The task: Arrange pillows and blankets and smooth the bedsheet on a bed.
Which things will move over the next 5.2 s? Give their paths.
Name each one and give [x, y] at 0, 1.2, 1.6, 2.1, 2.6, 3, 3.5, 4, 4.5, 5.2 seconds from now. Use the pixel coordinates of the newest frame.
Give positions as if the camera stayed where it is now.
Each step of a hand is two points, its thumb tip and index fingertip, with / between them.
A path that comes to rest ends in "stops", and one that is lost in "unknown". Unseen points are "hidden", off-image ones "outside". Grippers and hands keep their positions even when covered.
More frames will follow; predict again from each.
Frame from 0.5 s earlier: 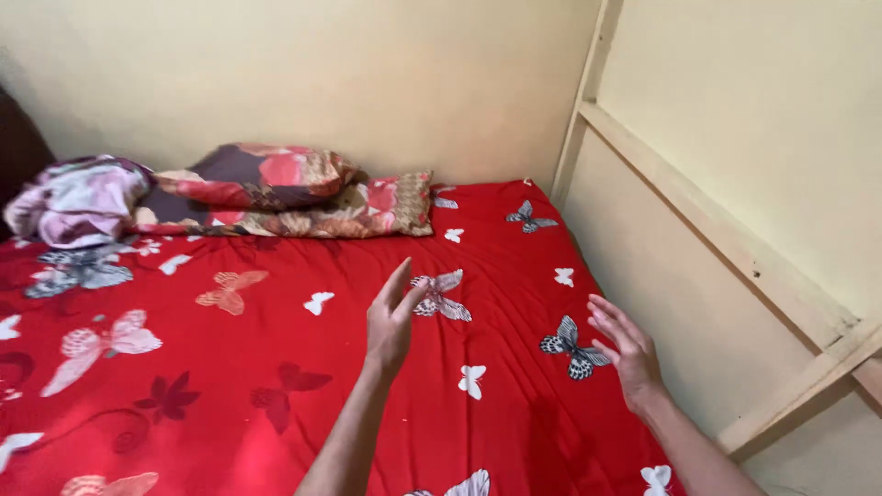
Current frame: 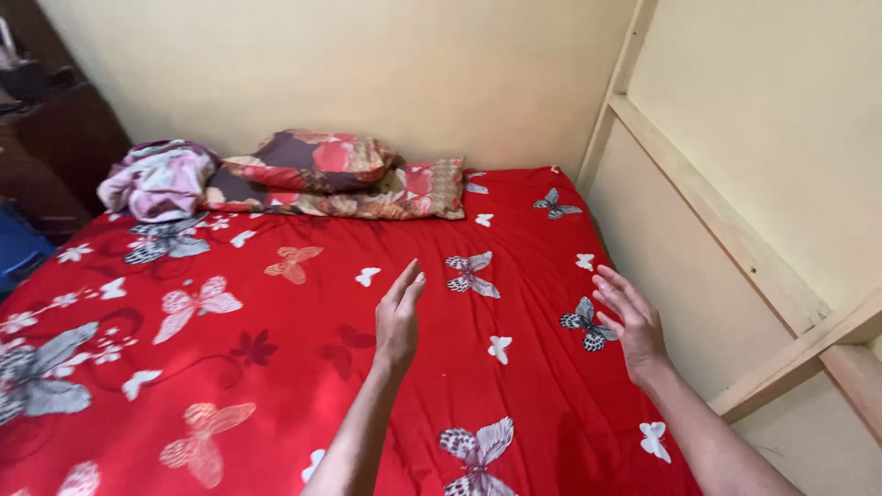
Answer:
left hand: [419, 279]/[414, 259] [322, 231]/[320, 200] [330, 163]/[329, 136] [266, 75]/[274, 55] [229, 38]/[242, 25] [224, 46]/[239, 32] [207, 47]/[223, 30] [178, 51]/[192, 30] [171, 54]/[182, 35] [169, 52]/[179, 34]
right hand: [609, 285]/[602, 267] [556, 206]/[535, 189] [581, 150]/[553, 145] [568, 92]/[545, 94] [556, 78]/[534, 89] [557, 73]/[537, 88] [551, 73]/[530, 87] [531, 69]/[512, 83] [520, 74]/[507, 82] [519, 65]/[501, 78]

